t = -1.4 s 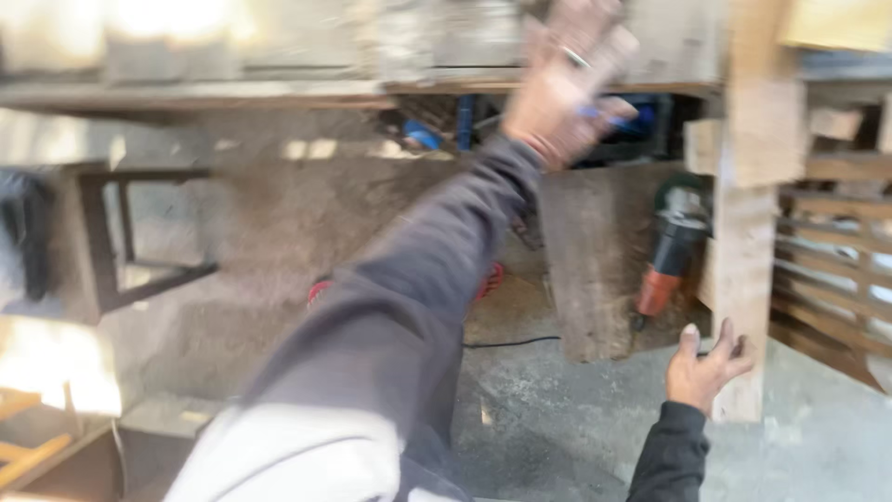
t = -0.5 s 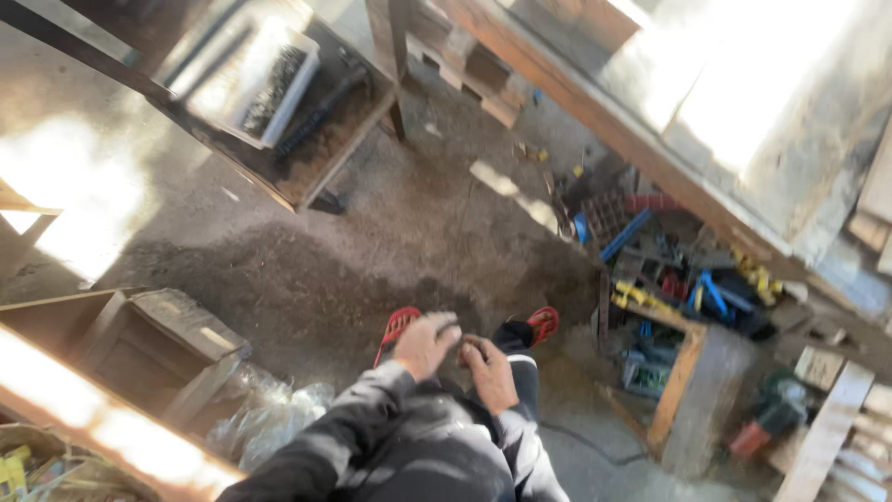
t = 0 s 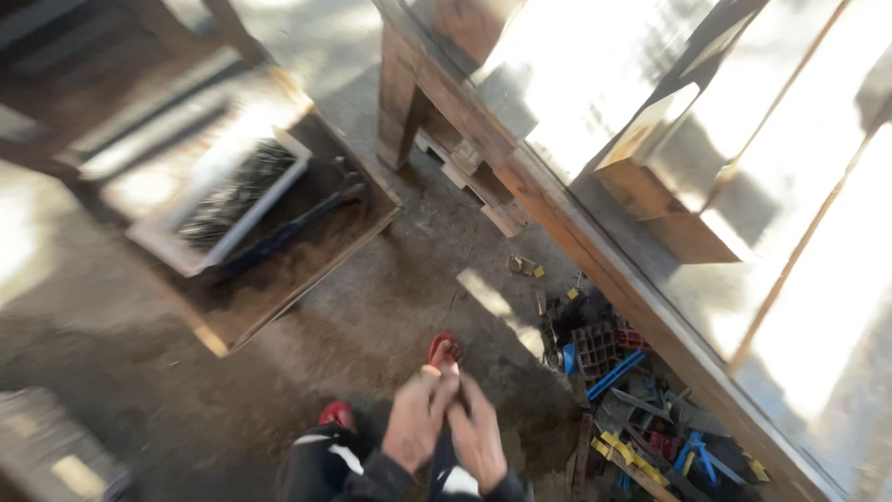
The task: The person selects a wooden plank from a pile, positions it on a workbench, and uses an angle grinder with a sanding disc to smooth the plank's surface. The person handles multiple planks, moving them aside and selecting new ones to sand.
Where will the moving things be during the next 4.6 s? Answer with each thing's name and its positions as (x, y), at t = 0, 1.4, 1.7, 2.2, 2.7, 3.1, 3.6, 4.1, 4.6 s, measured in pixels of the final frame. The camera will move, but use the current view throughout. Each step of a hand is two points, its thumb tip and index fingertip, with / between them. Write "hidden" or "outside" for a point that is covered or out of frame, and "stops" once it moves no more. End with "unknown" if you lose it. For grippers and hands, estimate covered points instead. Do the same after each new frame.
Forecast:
tan plank with three blocks, middle one pinkish: hidden (453, 158) (481, 236) (450, 420) (516, 332) (868, 197) (757, 192) (761, 181) (749, 188)
left hand: (455, 384)/(451, 386) (409, 232)/(406, 201) (401, 219)/(404, 200) (447, 362)/(443, 367) (585, 422)/(538, 362) outside/(802, 247) (751, 176)/(719, 113) (750, 181)/(726, 110) (717, 198)/(692, 132)
right hand: (450, 404)/(446, 372) (513, 114)/(542, 89) (503, 254)/(505, 236) outside/(535, 483) outside (814, 363)/(815, 341) (734, 249)/(717, 266) (746, 235)/(721, 250) (744, 234)/(714, 246)

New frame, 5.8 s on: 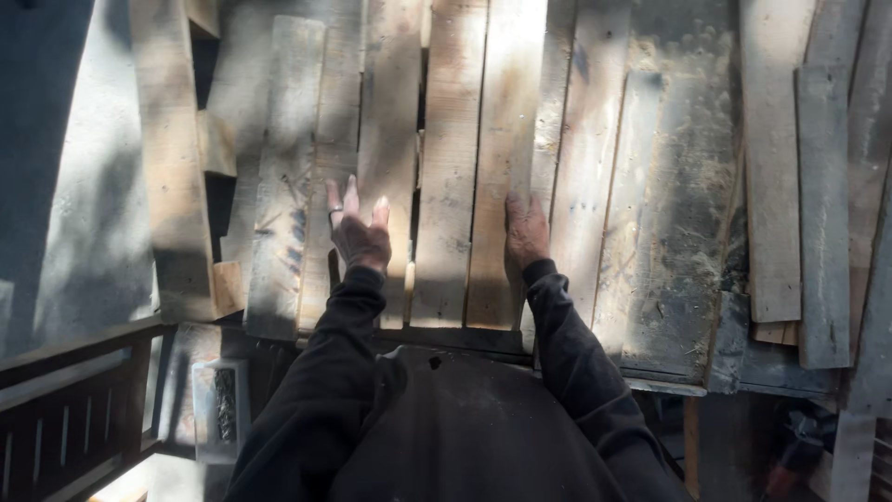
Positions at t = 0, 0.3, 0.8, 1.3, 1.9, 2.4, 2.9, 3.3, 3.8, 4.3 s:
tan plank with three blocks, middle one pinkish: (506, 139) (510, 142) (514, 147) (512, 141) (513, 140) (507, 145) (688, 173) (715, 219) stops
flat beige plank: (774, 146) (774, 146) (774, 146) (774, 146) (774, 146) (774, 146) (774, 146) (774, 146) (793, 159) (805, 317)
weathered grey plank: (824, 216) (824, 216) (824, 216) (824, 216) (824, 216) (824, 216) (824, 216) (824, 216) (858, 248) (887, 240)
left hand: (387, 206)/(354, 177) (396, 216)/(361, 185) (400, 213)/(367, 185) (403, 219)/(363, 187) (505, 203)/(493, 169) (492, 203)/(475, 164) (465, 208)/(441, 177) (618, 220)/(603, 186) (624, 230)/(607, 194) (631, 225)/(614, 190)
right hand: (509, 186)/(514, 184) (514, 181)/(517, 184) (519, 181)/(517, 199) (518, 181)/(518, 212) (520, 190)/(511, 209) (513, 194)/(495, 199) (681, 248)/(666, 246) (753, 237)/(758, 248) (779, 188)/(813, 172) (710, 264)/(722, 247)

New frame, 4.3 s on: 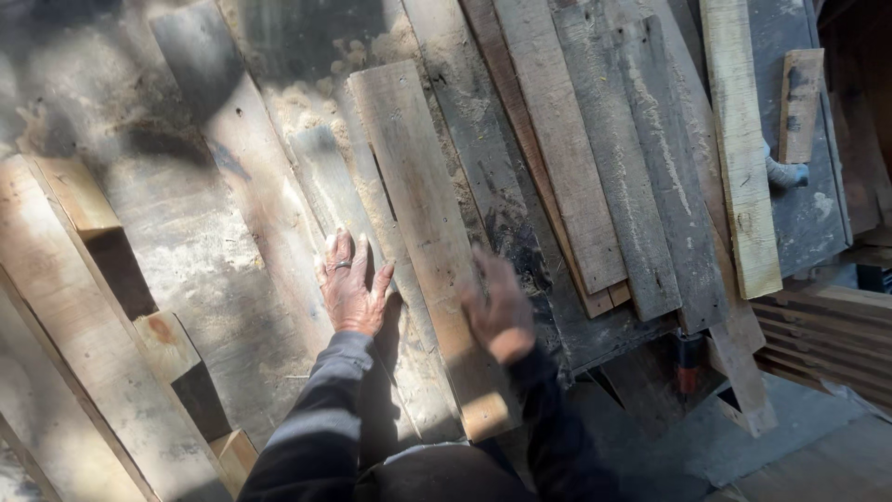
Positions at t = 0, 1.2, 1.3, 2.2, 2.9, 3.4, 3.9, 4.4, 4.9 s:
tan plank with three blocks, middle one pinkish: (429, 244) (349, 293) (335, 287) (269, 254) (280, 271) (285, 265) (289, 276) (288, 263) (263, 221)
left hand: (391, 264)/(361, 233) (315, 259)/(269, 228) (292, 275)/(241, 244) (286, 305)/(269, 295) (274, 306)/(280, 298) (283, 300)/(288, 291) (292, 300)/(295, 290) (298, 304)/(284, 295) (285, 298)/(269, 288)
right hand: (466, 278)/(478, 247) (487, 393)/(515, 371) (465, 370)/(510, 351) (431, 254)/(439, 213) outside (385, 233)/(375, 200) outside outside (359, 78)/(369, 88)

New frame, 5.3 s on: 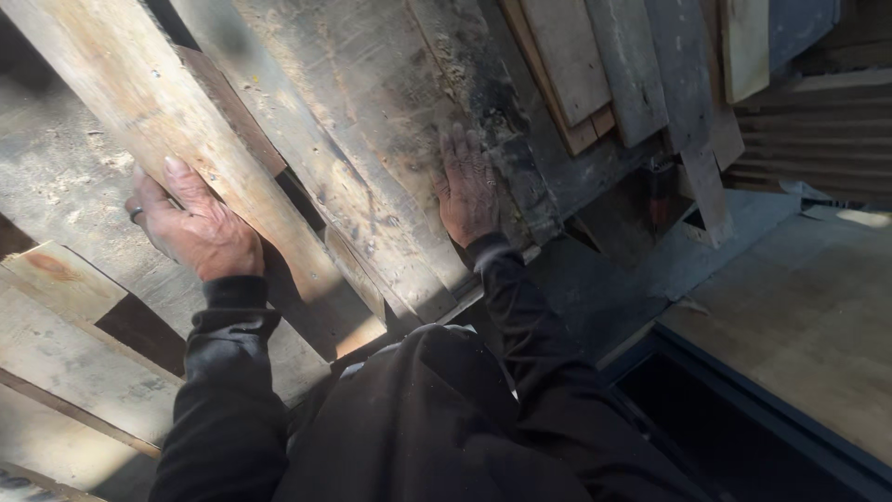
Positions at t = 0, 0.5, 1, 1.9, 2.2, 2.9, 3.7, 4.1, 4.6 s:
tan plank with three blocks, middle one pinkish: (188, 139) (230, 169) (249, 177) (338, 121) (380, 103) (292, 152) (378, 117) (261, 111) (242, 127)
left hand: (176, 162)/(167, 147) (155, 134)/(155, 105) (165, 119)/(142, 100) (335, 166)/(356, 133) (407, 181)/(388, 153) (385, 285)/(363, 254) (417, 168)/(401, 160) (329, 217)/(333, 209) (287, 360)/(273, 317)
right hand: (425, 164)/(439, 116) (455, 225)/(467, 181) (497, 263)/(503, 239) (474, 291)/(482, 263) (517, 289)/(522, 270) (474, 338)/(492, 322) (470, 277)/(485, 202) (393, 307)/(387, 243) (375, 278)/(362, 241)

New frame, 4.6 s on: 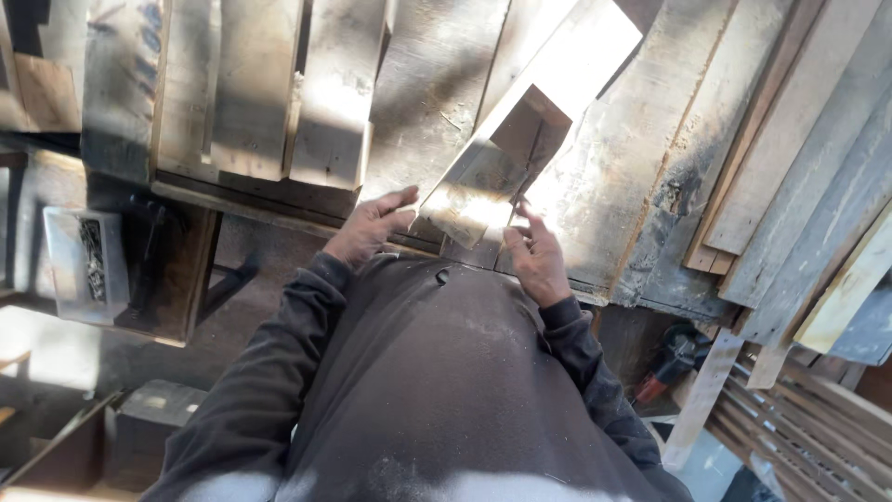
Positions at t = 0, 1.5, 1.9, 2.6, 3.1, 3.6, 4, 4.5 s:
tan plank with three blocks, middle one pinkish: (571, 70) (520, 256) (508, 277) (533, 312) (526, 297) (582, 219) (575, 182) (559, 125)
left hand: (416, 214)/(418, 186) (338, 387)/(292, 318) (346, 392)/(344, 344) (367, 452)/(379, 421) (370, 424)/(396, 409) (445, 366)/(468, 338) (388, 166)/(326, 110) (412, 70)/outside
right hand: (507, 231)/(517, 204) (474, 294)/(449, 261) (475, 314)/(450, 296) (491, 343)/(469, 343) (492, 337)/(475, 345) (551, 290)/(522, 264) (538, 283)/(552, 250) (578, 208)/(603, 169)

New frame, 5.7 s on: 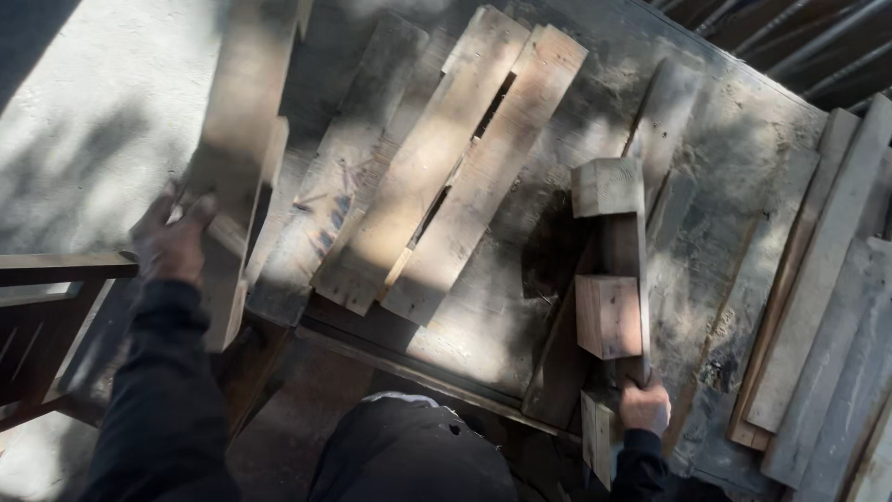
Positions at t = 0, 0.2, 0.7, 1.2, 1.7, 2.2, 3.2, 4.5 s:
tan plank with three blocks, middle one pinkish: (616, 317) (618, 305) (597, 310) (597, 310) (597, 310) (597, 310) (597, 310) (604, 332)
long plank with three blocks: (240, 139) (203, 231) (242, 498) (334, 470) (372, 326) hidden hidden hidden
left hand: (216, 197)/(175, 177) (176, 341)/(156, 321) outside (308, 497)/(298, 482) (352, 345)/(345, 347) (336, 290)/(333, 286) (478, 306)/(465, 262) (591, 395)/(592, 370)
right hand: (628, 372)/(643, 367) (636, 364)/(656, 344) (504, 375)/(501, 363) (479, 348)/(481, 326) (489, 362)/(495, 342) (492, 373)/(501, 351) (462, 379)/(470, 353) (603, 486)/(619, 477)

